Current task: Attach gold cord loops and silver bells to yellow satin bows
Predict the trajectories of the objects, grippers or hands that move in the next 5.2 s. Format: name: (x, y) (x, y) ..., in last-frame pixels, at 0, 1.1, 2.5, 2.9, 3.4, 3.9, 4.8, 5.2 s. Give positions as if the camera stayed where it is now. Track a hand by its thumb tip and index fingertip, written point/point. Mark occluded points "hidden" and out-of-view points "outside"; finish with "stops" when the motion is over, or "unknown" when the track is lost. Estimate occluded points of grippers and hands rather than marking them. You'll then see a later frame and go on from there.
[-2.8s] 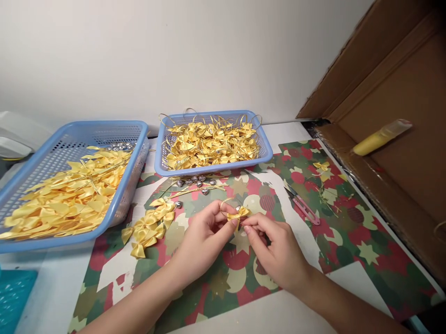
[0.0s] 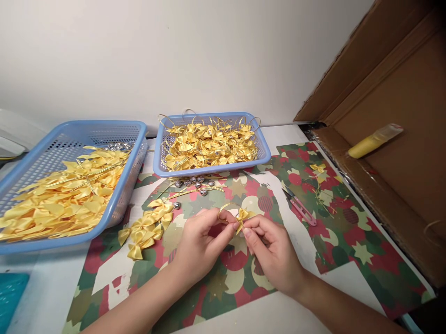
yellow satin bow with gold cord loop and silver bell: (242, 219) (237, 213) (232, 211) (237, 222) (240, 222) (240, 223) (247, 234) (250, 247)
thin gold pulling thread: hidden hidden hidden hidden hidden (269, 217) (250, 187) (254, 190)
left hand: (234, 222)/(234, 228) (233, 212)/(228, 219) (222, 215)/(222, 216) (230, 226)/(236, 231) (227, 227)/(232, 229) (225, 227)/(231, 229) (242, 232)/(242, 244) (244, 248)/(243, 252)
right hand: (246, 227)/(244, 240) (243, 228)/(240, 238) (261, 229)/(256, 226) (247, 226)/(242, 227) (261, 223)/(253, 232) (325, 200)/(324, 205) (259, 145)/(256, 149) (258, 146)/(257, 152)

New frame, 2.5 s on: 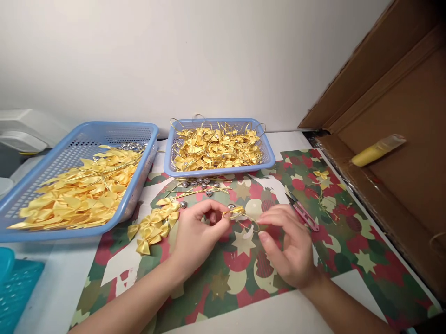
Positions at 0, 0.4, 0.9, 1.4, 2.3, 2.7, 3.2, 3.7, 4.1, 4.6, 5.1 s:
yellow satin bow with gold cord loop and silver bell: (237, 212) (242, 222) (245, 223) (244, 224) (251, 235) (253, 248) (237, 223) (219, 224) (230, 238) (219, 219) (223, 227)
thin gold pulling thread: hidden hidden hidden (274, 218) (255, 189) (258, 192) (253, 195) hidden hidden hidden (228, 199)
left hand: (227, 215)/(227, 217) (235, 227)/(240, 231) (232, 227)/(237, 229) (230, 228)/(235, 229) (246, 233)/(246, 245) (247, 248)/(247, 252) (230, 231)/(244, 222) (208, 175)/(212, 194) (241, 216)/(245, 226) (220, 196)/(228, 211) (229, 205)/(233, 229)
right hand: (265, 230)/(260, 227) (251, 227)/(246, 227) (265, 225)/(258, 232) (327, 203)/(326, 208) (266, 150)/(262, 154) (264, 151)/(263, 156) (258, 166)/(252, 170) (236, 191)/(228, 194) (225, 199)/(219, 198) (230, 199)/(213, 195) (227, 199)/(224, 196)

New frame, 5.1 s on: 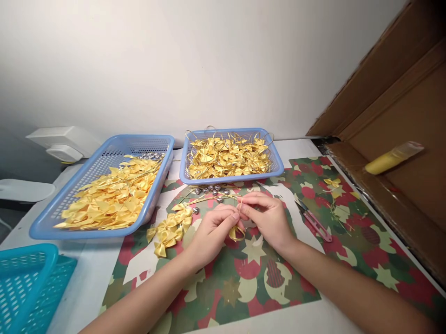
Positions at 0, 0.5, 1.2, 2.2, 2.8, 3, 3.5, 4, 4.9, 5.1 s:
yellow satin bow with gold cord loop and silver bell: (234, 233) (243, 239) (247, 241) (247, 222) (249, 212) (249, 208) (249, 207) (245, 210) (248, 209) (249, 211)
thin gold pulling thread: (239, 206) (241, 213) hidden (250, 205) (251, 198) (249, 197) (245, 195) (236, 196) stops
left hand: (240, 212)/(244, 235) (244, 222)/(248, 243) (242, 224)/(244, 242) (243, 234)/(246, 229) (239, 219)/(246, 221) (238, 207)/(243, 202) (255, 185)/(251, 193) (239, 181)/(242, 184) stops
right hand: (238, 206)/(236, 203) (235, 213)/(236, 210) (235, 221)/(239, 220) (249, 192)/(255, 199) (253, 188)/(255, 191) (251, 188)/(252, 192) (248, 182)/(246, 179) (249, 211)/(243, 204) (244, 195)/(240, 204) (242, 198)/(239, 202)

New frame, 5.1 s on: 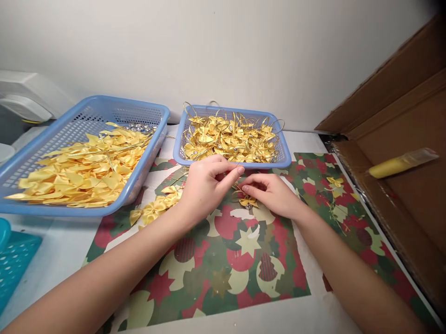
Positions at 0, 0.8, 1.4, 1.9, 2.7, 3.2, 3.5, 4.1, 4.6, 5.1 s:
yellow satin bow with gold cord loop and silver bell: (248, 201) (248, 205) (241, 206) (243, 205) (245, 206) (243, 205) stops
thin gold pulling thread: (236, 187) (233, 188) (235, 189) (237, 191) (236, 192) (236, 189) (233, 186) (223, 177) (231, 183) (229, 186)
pink thread snips: (311, 211) (311, 211) (311, 211) (311, 211) (311, 211) (311, 211) (311, 211) (311, 211) (311, 211) (314, 220)
left hand: (241, 169)/(243, 173) (249, 175)/(249, 182) (250, 177)/(253, 184) (243, 164)/(241, 179) (243, 162)/(239, 178) (242, 159)/(238, 178) (240, 154)/(236, 177) (219, 143)/(224, 163) (231, 152)/(233, 171) (232, 153)/(231, 177)
right hand: (242, 187)/(238, 191) (254, 206)/(252, 207) (245, 206)/(243, 209) (246, 205)/(243, 210) (248, 209)/(245, 209) (249, 206)/(245, 211) (250, 206)/(246, 210) (247, 207)/(247, 213) (247, 213)/(243, 204) (303, 213)/(313, 207)

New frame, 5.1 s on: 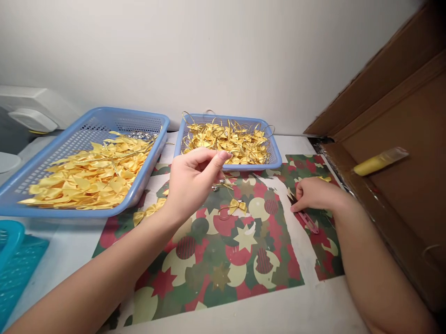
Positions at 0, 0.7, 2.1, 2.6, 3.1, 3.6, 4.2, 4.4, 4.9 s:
yellow satin bow with gold cord loop and silver bell: (238, 206) (238, 206) (238, 206) (238, 206) (233, 207) (245, 198) (249, 186) stops
thin gold pulling thread: (225, 184) (225, 186) (224, 187) (222, 218) (220, 246) stops
pink thread snips: (304, 214) (258, 197) (248, 198) (265, 188) (285, 188) stops
left hand: (227, 155)/(227, 176) (230, 157)/(227, 180) (231, 158)/(229, 181) (212, 228)/(199, 238) (212, 219)/(206, 229) (243, 189)/(241, 194) (253, 190)/(246, 186) (253, 187)/(245, 181) (254, 191)/(250, 190)
right hand: (296, 210)/(304, 204) (254, 201)/(254, 198) (245, 203)/(249, 203) (262, 191)/(263, 187) (236, 211)/(237, 211) (257, 197)/(254, 208) (262, 187)/(265, 191) (256, 188)/(263, 194) (252, 192)/(253, 196)

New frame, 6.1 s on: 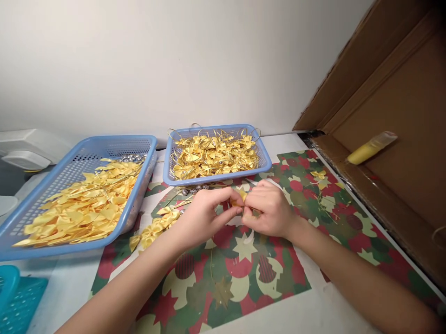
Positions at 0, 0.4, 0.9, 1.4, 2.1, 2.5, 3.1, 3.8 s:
yellow satin bow with gold cord loop and silver bell: (240, 198) (244, 196) (244, 196) (244, 195) (243, 196) (242, 203) (241, 208) (245, 208)
left hand: (239, 207)/(241, 211) (238, 208)/(237, 214) (238, 205)/(230, 222) (245, 204)/(230, 221) (237, 205)/(230, 220) (240, 204)/(233, 222) (235, 197)/(234, 197) (246, 214)/(242, 211)
right hand: (248, 207)/(255, 218) (250, 202)/(258, 217) (251, 201)/(258, 216) (253, 200)/(260, 216) (248, 205)/(255, 215) (251, 211)/(263, 223) (247, 200)/(261, 213) (253, 206)/(261, 216)

